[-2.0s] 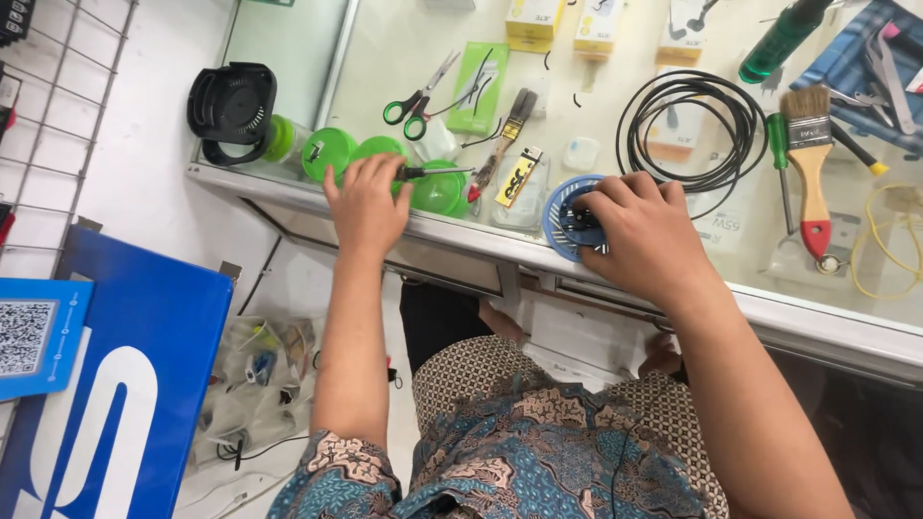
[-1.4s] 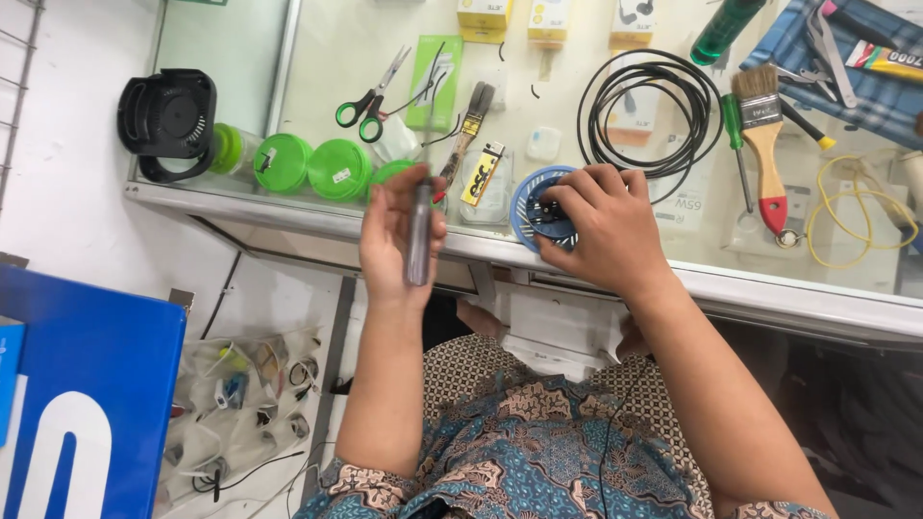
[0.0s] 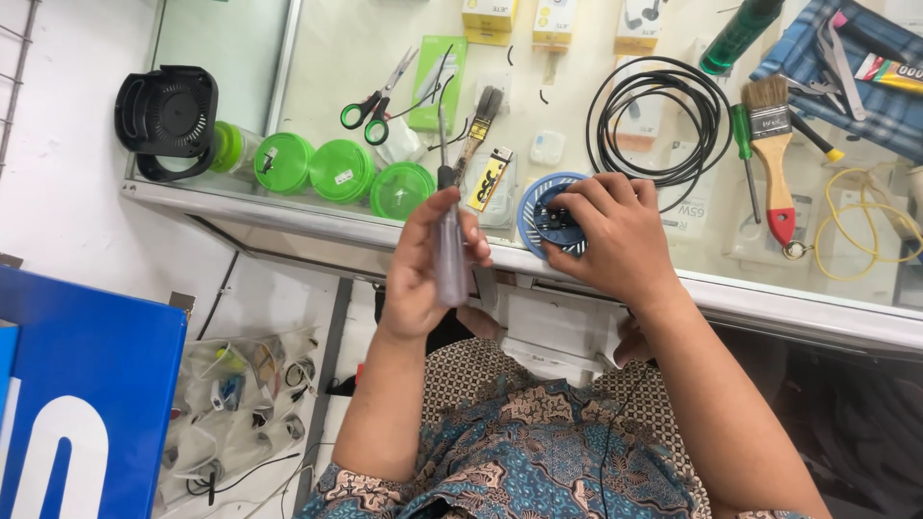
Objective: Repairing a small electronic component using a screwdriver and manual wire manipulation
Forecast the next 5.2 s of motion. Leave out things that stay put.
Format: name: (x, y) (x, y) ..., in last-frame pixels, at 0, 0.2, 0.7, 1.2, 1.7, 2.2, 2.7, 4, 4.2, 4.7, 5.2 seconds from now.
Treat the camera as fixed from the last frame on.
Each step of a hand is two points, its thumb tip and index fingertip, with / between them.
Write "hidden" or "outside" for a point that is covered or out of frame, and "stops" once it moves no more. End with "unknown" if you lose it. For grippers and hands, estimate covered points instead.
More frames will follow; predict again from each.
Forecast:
clear-handled screwdriver: (448, 195) (444, 192) (473, 207) (475, 206) (493, 198) (536, 178) (542, 166) (570, 166) (560, 180) (569, 189) (567, 187)
round blue plastic housing with terminal block: (557, 215) (556, 215) (559, 215) (558, 215) (557, 216) (562, 216) (561, 218) (556, 221) (558, 221) (562, 221) (567, 233)
left hand: (463, 277)/(450, 188) (466, 236)/(446, 201) (472, 190)/(487, 195) (475, 190)/(491, 196) (516, 190)/(515, 187) (573, 181)/(560, 143) (545, 163)/(554, 117) (582, 169)/(597, 158) (603, 178)/(571, 176) (623, 182)/(597, 150) (612, 156)/(654, 101)
right hand: (546, 242)/(556, 207) (545, 241)/(556, 207) (546, 241)/(557, 207) (544, 240)/(557, 207) (546, 241)/(556, 208) (548, 239)/(566, 210) (548, 246)/(561, 205) (546, 241)/(562, 202) (549, 244)/(563, 197) (544, 241)/(563, 201) (570, 227)/(578, 182)

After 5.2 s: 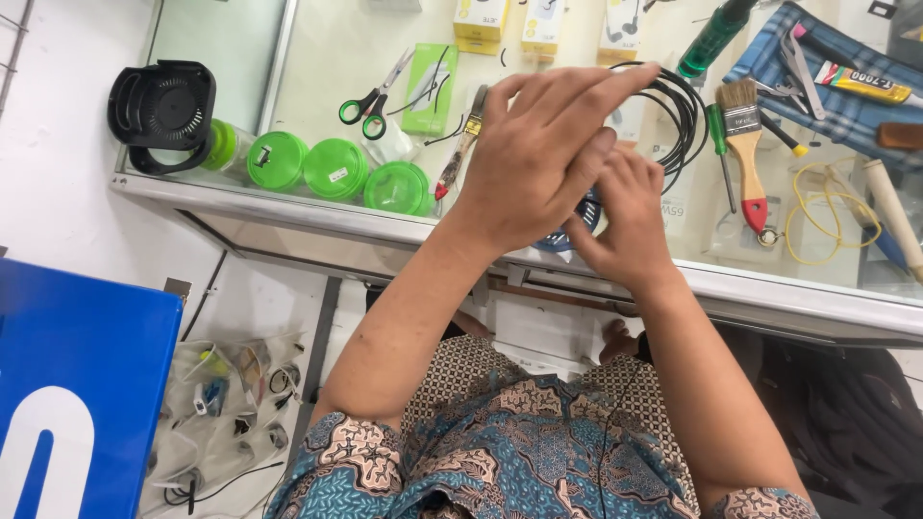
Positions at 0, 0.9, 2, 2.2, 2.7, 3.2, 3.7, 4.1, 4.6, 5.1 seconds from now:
clear-handled screwdriver: (569, 153) (564, 151) (587, 128) (592, 128) (557, 119) (559, 114) (575, 131) (582, 118) (567, 111) (555, 137)
left hand: (609, 127)/(647, 75) (570, 135)/(601, 115) (605, 132)/(588, 99) (594, 116)/(605, 99) (559, 98)/(576, 91) (553, 105)/(554, 92) (560, 90)/(605, 117) (583, 107)/(594, 91) (573, 116)/(567, 94) (533, 93)/(587, 134)
right hand: (565, 207)/(573, 165) (559, 180)/(542, 171) (525, 233)/(570, 182) (529, 235)/(573, 194) (523, 235)/(556, 175) (522, 234)/(562, 184) (534, 233)/(566, 195) (533, 230)/(568, 185) (525, 231)/(570, 197) (529, 230)/(573, 201)

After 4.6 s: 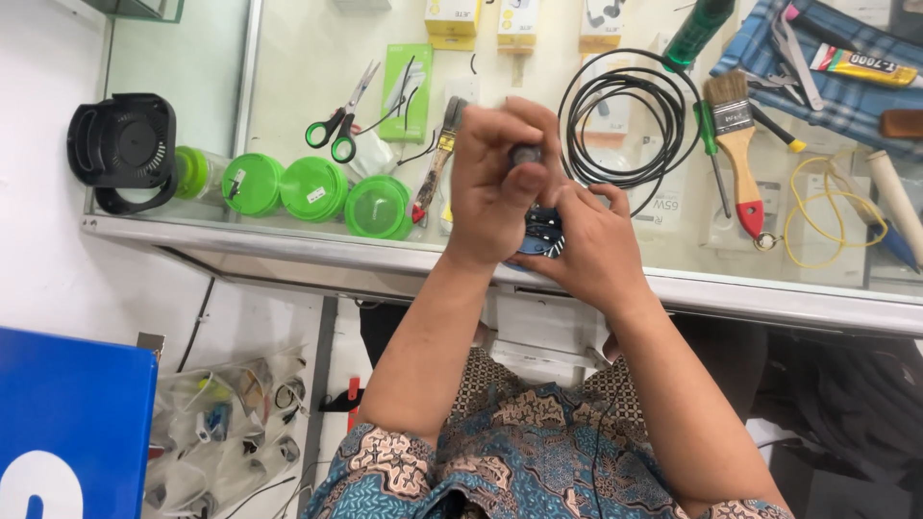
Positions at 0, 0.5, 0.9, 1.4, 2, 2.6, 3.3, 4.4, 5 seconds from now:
clear-handled screwdriver: (526, 161) (522, 179) (536, 177) (522, 166) (536, 176) (561, 192) (519, 168) (211, 200) (353, 261)
small black cord clamp with screws: (235, 186) (235, 186) (235, 186) (235, 186) (235, 186) (235, 186) (235, 186) (222, 190) (346, 241)
left hand: (532, 169)/(527, 140) (492, 136)/(557, 171) (530, 162)/(562, 161) (499, 149)/(542, 158) (516, 141)/(564, 160) (573, 190)/(570, 167) (504, 119)/(547, 170) (228, 199)/(199, 191) (390, 252)/(388, 236)
right hand: (508, 256)/(553, 218) (513, 253)/(556, 221) (511, 256)/(551, 208) (508, 260)/(541, 200) (518, 250)/(556, 211) (516, 244)/(552, 180) (515, 258)/(549, 203) (571, 208)/(569, 180) (564, 261)/(556, 232)

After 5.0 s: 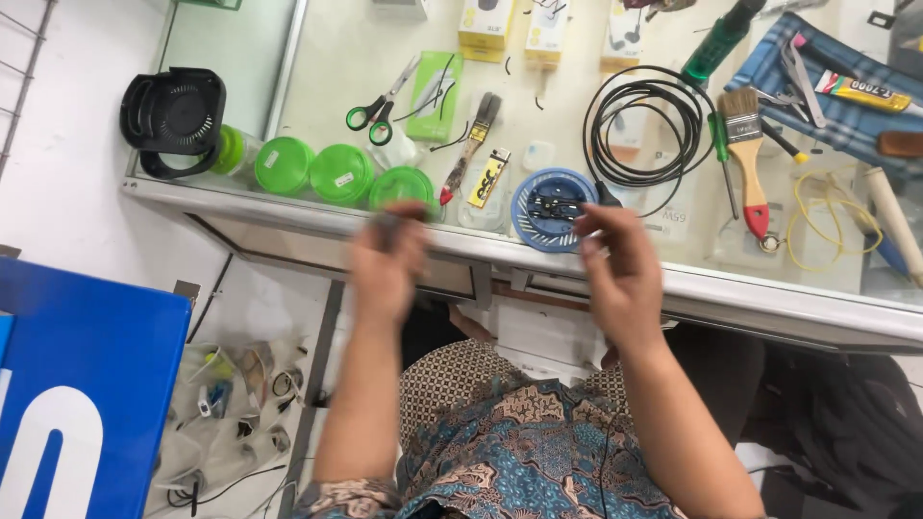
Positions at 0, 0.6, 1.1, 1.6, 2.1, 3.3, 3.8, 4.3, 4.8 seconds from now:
clear-handled screwdriver: (385, 231) (532, 304) (525, 334) (528, 324) (507, 266) (531, 256) (529, 257) (524, 267) (527, 268)
small black cord clamp with screws: (364, 203) (571, 292) (567, 311) (560, 310) (533, 252) (545, 243) (541, 243) (535, 253) (535, 255)
left hand: (420, 225)/(419, 210) (577, 302)/(574, 282) (562, 306)/(562, 300) (557, 307)/(560, 300) (532, 257)/(526, 248) (542, 251)/(539, 240) (539, 252)/(537, 239) (538, 260)/(534, 248) (538, 262)/(534, 253)
right hand: (587, 237)/(582, 208) (586, 296)/(583, 283) (579, 314)/(583, 303) (571, 313)/(571, 298) (597, 207)/(585, 193) (574, 217)/(570, 206) (577, 231)/(567, 203) (572, 227)/(554, 207) (560, 235)/(553, 205)

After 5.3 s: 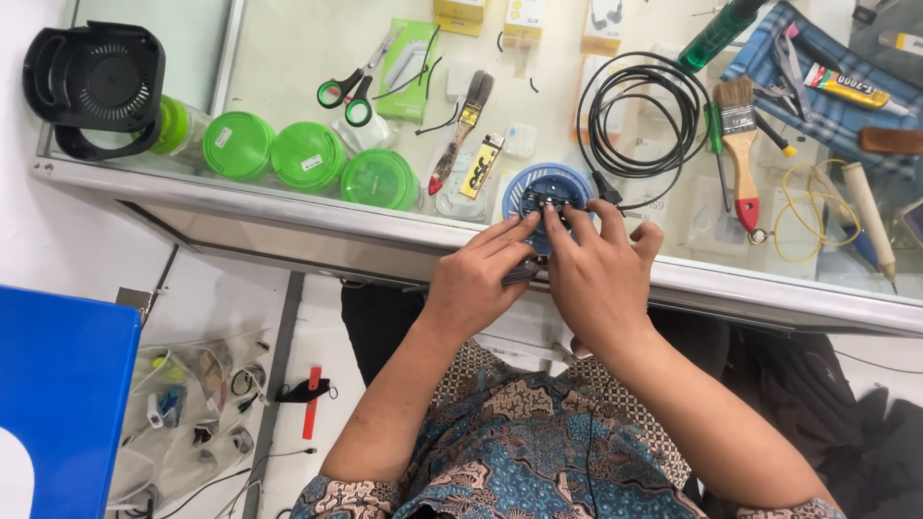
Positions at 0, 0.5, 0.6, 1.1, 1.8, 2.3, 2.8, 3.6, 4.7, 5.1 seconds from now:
clear-handled screwdriver: (522, 271) (523, 272) (523, 271) (496, 253) (547, 290) (514, 267) (513, 256) stops
small black cord clamp with screws: (541, 259) (542, 262) (542, 261) (524, 239) (564, 265) (585, 221) (561, 208) (559, 211) stops
left hand: (535, 269)/(534, 255) (537, 268)/(534, 258) (537, 267)/(534, 259) (527, 247)/(521, 238) (560, 268)/(561, 267) (533, 256)/(529, 236) (529, 241)/(523, 218) (522, 241)/(523, 221) (528, 242)/(524, 221) (530, 241)/(526, 220)
right hand: (566, 243)/(549, 209) (568, 242)/(552, 209) (569, 242)/(551, 209) (619, 242)/(604, 211) (562, 288)/(567, 255) (577, 240)/(586, 208) (565, 222)/(571, 205) (566, 211)/(564, 207) (564, 217)/(561, 208) (566, 220)/(567, 218)

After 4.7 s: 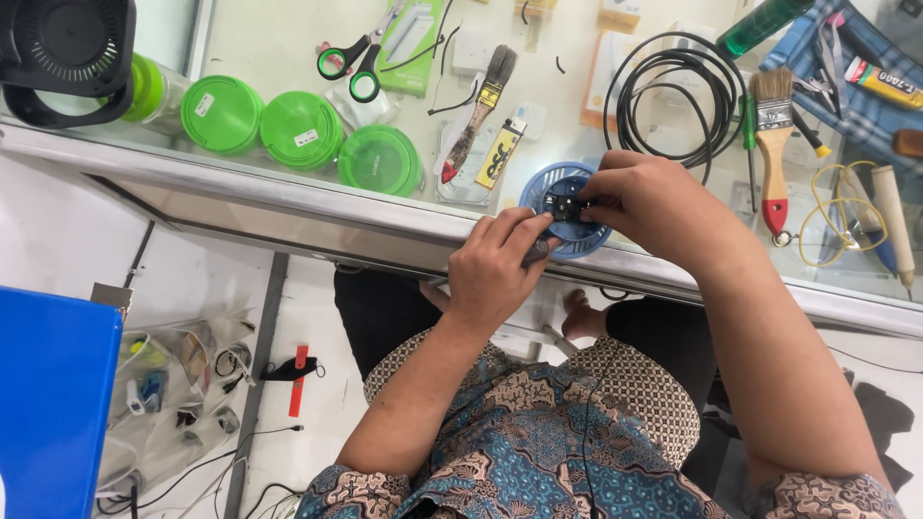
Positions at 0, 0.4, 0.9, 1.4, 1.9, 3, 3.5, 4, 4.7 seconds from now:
clear-handled screwdriver: (537, 251) (535, 251) (496, 242) (695, 80) (678, 85) (668, 145) (663, 137) (697, 160) (710, 153)
round blue plastic housing with terminal block: (565, 209) (566, 209) (566, 201) (576, 211) (566, 210) (569, 207) (574, 206) (583, 204) (584, 201)
left hand: (550, 238)/(549, 216) (552, 238)/(550, 216) (538, 230)/(516, 207) (714, 72)/(727, 64) (694, 79)/(706, 69) (681, 122)/(716, 111) (694, 155)/(668, 107) (744, 190)/(722, 146) (736, 160)/(754, 134)
right hand: (587, 211)/(583, 201) (587, 214)/(589, 212) (603, 196)/(583, 190) (595, 201)/(593, 187) (586, 190)/(587, 187) (587, 187)/(592, 184) (578, 198)/(592, 181) (561, 209)/(596, 172) (555, 214)/(589, 154)

